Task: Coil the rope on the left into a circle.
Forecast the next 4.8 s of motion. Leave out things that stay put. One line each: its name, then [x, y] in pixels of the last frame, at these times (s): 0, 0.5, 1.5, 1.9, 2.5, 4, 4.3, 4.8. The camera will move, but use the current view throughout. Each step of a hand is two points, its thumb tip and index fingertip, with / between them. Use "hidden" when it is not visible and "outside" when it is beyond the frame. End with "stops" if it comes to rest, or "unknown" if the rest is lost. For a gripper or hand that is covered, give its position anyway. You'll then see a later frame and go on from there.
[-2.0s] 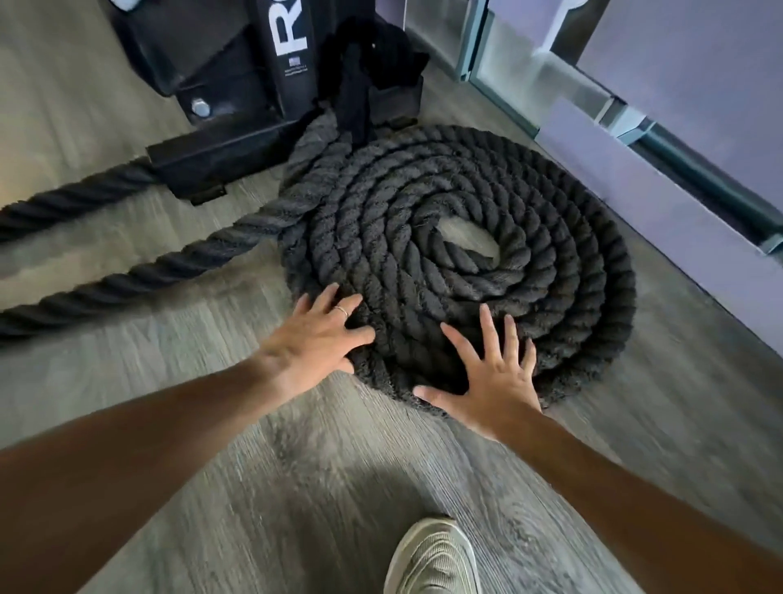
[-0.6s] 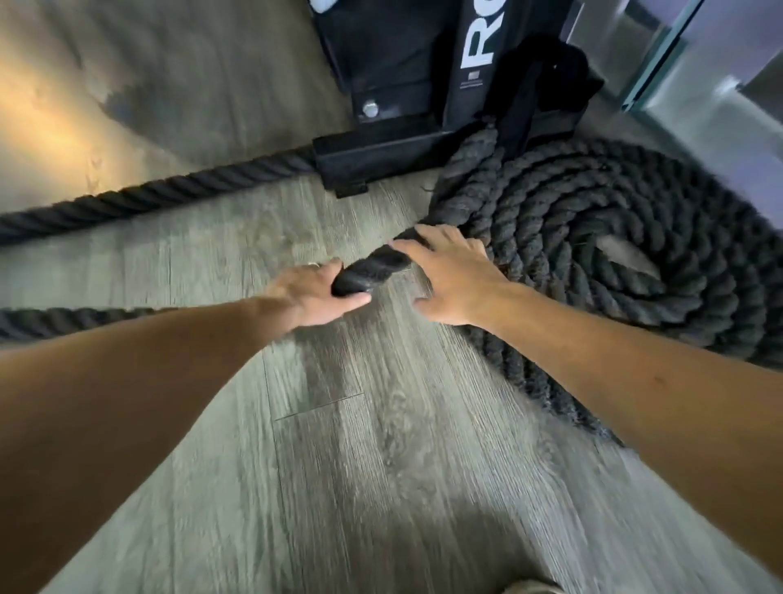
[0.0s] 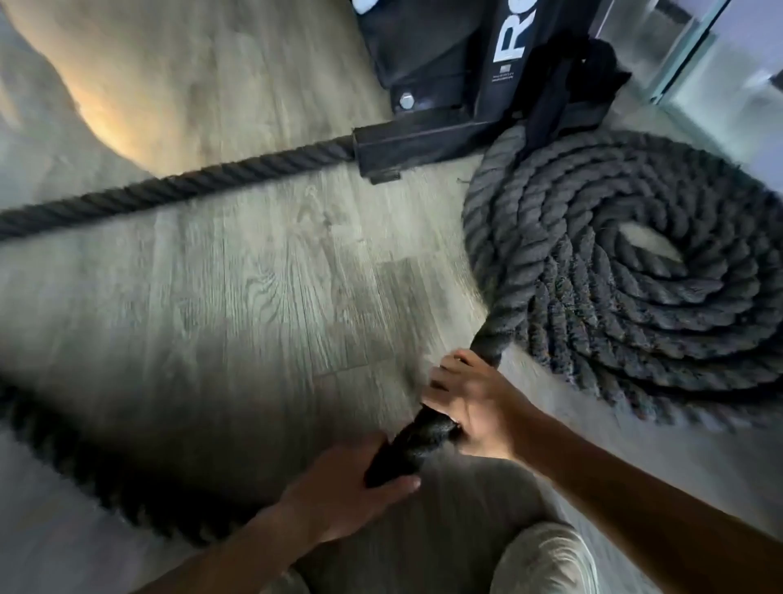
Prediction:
thick black battle rope: [398, 456] [389, 469] [342, 523] [340, 455] [339, 455] [359, 430] [361, 439] [362, 460]
left hand: [417, 478]/[388, 466] [410, 489]/[378, 481] [335, 384]/[307, 362] [314, 345]/[294, 356] [336, 356]/[310, 320] [337, 344]/[308, 308] [328, 357]/[301, 346] [330, 387]/[289, 421]
right hand: [446, 436]/[430, 402] [466, 399]/[485, 351] [363, 461]/[405, 380] [313, 491]/[352, 424] [334, 463]/[350, 430] [396, 397]/[455, 372] [395, 372]/[442, 330] [377, 420]/[453, 367]

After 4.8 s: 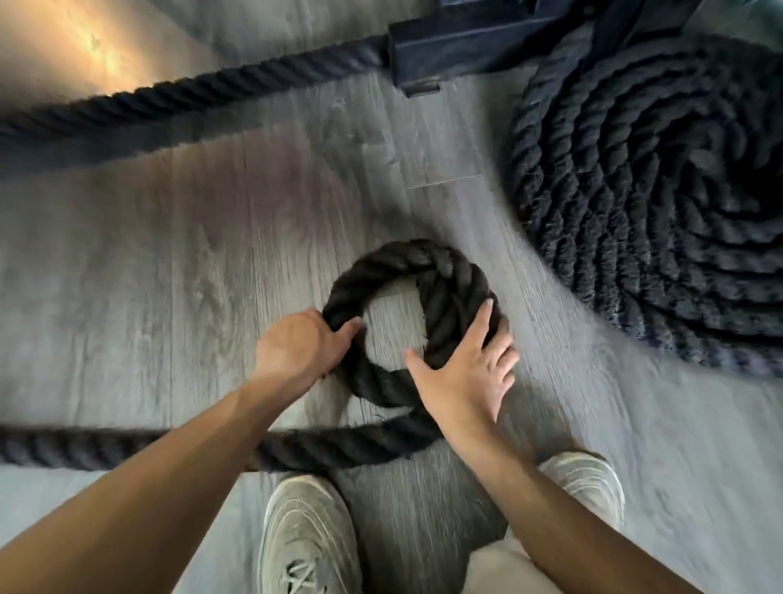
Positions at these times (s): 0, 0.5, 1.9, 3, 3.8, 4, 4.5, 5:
thick black battle rope: [398, 386] [396, 380] [398, 393] [386, 387] [379, 370] [377, 371] [375, 360] [390, 369]
left hand: [362, 315]/[319, 347] [357, 290]/[374, 247] [379, 288]/[333, 260] [371, 286]/[352, 225] [330, 337]/[261, 326] [332, 335]/[263, 321] [332, 271]/[328, 224] [338, 330]/[300, 289]
right hand: [410, 349]/[492, 301] [415, 343]/[467, 268] [407, 350]/[499, 302] [417, 313]/[408, 249] [414, 280]/[439, 220] [398, 335]/[470, 294] [402, 321]/[452, 270] [416, 270]/[440, 232]

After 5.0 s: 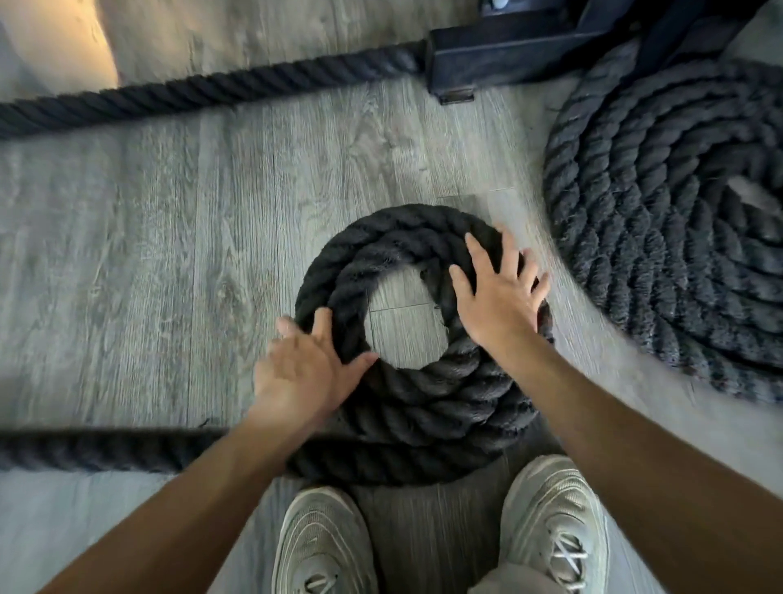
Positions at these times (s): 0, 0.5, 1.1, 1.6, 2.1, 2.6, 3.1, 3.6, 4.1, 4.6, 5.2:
thick black battle rope: [416, 382] [410, 379] [408, 377] [389, 381] [396, 384] [384, 379] [394, 384] [383, 342] [387, 338] [368, 345] [367, 337]
left hand: [365, 340]/[328, 295] [349, 294]/[330, 250] [350, 284]/[307, 240] [306, 312]/[287, 290] [309, 277]/[280, 250] [315, 329]/[261, 308] [301, 270]/[275, 257] [294, 366]/[262, 362] [260, 282]/[253, 280] [278, 370]/[261, 371] [254, 321]/[239, 333]
right hand: [448, 282]/[473, 245] [443, 354]/[473, 303] [477, 351]/[500, 311] [483, 302]/[472, 271] [448, 390]/[474, 345] [474, 289]/[465, 259] [456, 380]/[476, 340] [468, 272]/[471, 234] [491, 378]/[532, 362] [495, 267]/[515, 254] [493, 305]/[525, 282]

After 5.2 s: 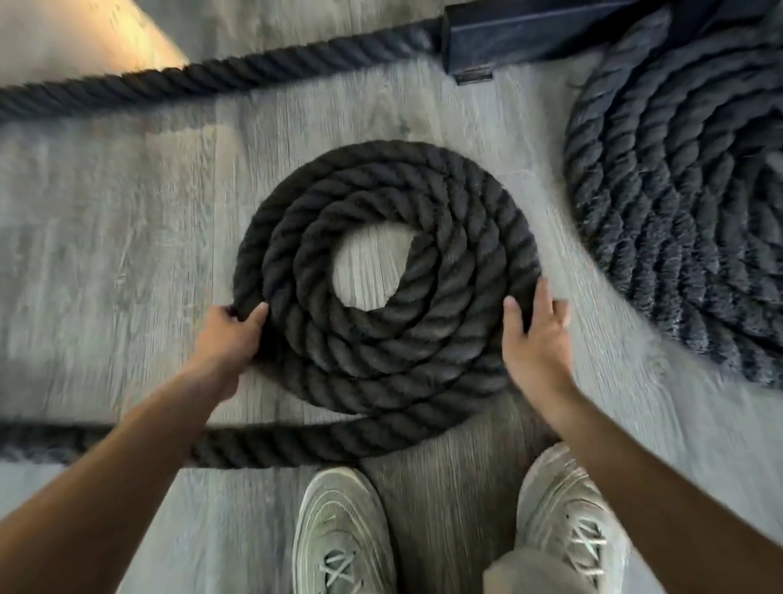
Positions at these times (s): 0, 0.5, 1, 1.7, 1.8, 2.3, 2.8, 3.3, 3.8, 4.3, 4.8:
thick black battle rope: [382, 322] [386, 325] [386, 323] [401, 327] [399, 326] [390, 332] [393, 330] [383, 326] stops
left hand: [271, 306]/[257, 318] [274, 310]/[248, 290] [283, 317]/[275, 335] [270, 266]/[253, 272] [267, 275]/[254, 286] [285, 335]/[267, 358] [257, 278]/[243, 291] [282, 341]/[262, 355] [254, 300]/[228, 284] [299, 359]/[249, 333] [259, 307]/[223, 282]
right hand: [511, 290]/[544, 266] [515, 310]/[554, 295] [526, 273]/[558, 258] [520, 344]/[570, 315] [525, 328]/[572, 297] [535, 263]/[566, 235] [520, 341]/[562, 303] [529, 260]/[560, 228] [506, 338]/[548, 301] [526, 275]/[553, 238] [509, 325]/[555, 292]

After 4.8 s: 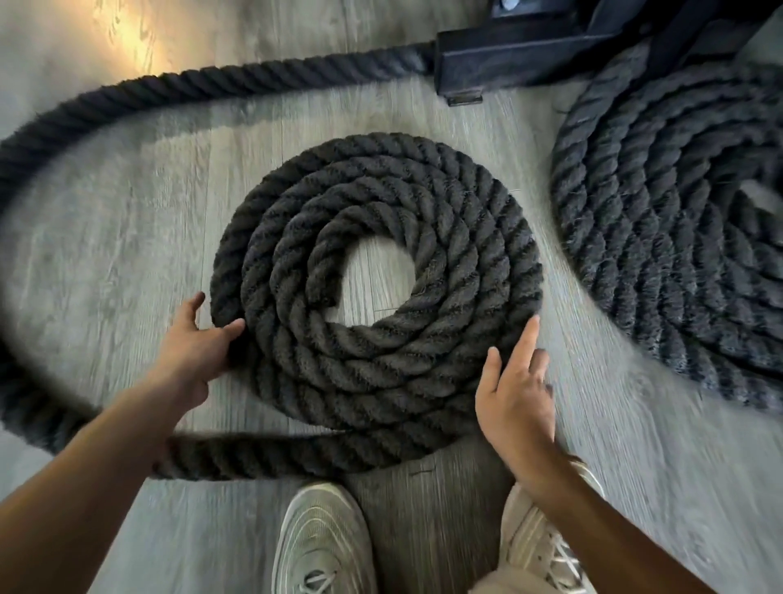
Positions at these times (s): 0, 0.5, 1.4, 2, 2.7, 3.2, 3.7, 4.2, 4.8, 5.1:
thick black battle rope: [371, 337] [377, 332] [371, 296] [366, 281] [361, 282] [357, 286] [358, 285] [347, 279] [351, 275] [378, 262]
left hand: [247, 319]/[212, 293] [299, 365]/[255, 337] [283, 326]/[266, 344] [287, 333]/[280, 341] [242, 299]/[241, 315] [285, 342]/[259, 355] [251, 304]/[197, 279] [280, 350]/[233, 309] [362, 283]/[335, 262] [409, 271]/[370, 259]
right hand: [496, 342]/[540, 309] [520, 300]/[547, 266] [522, 291]/[558, 262] [517, 285]/[555, 253] [481, 348]/[534, 323] [515, 278]/[551, 249] [492, 329]/[542, 308] [497, 292]/[541, 263] [470, 324]/[524, 288] [527, 286]/[569, 241]

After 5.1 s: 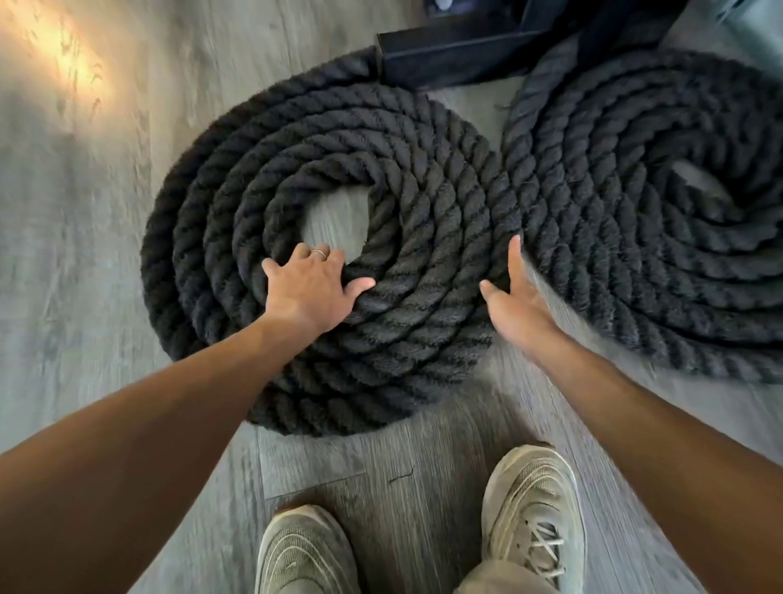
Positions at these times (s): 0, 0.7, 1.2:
thick black battle rope: [336, 269] [342, 263] [354, 262]
left hand: [369, 277]/[330, 267] [378, 275]/[335, 273] [394, 272]/[353, 266]
right hand: [486, 280]/[521, 232] [495, 290]/[532, 280] [506, 277]/[535, 269]

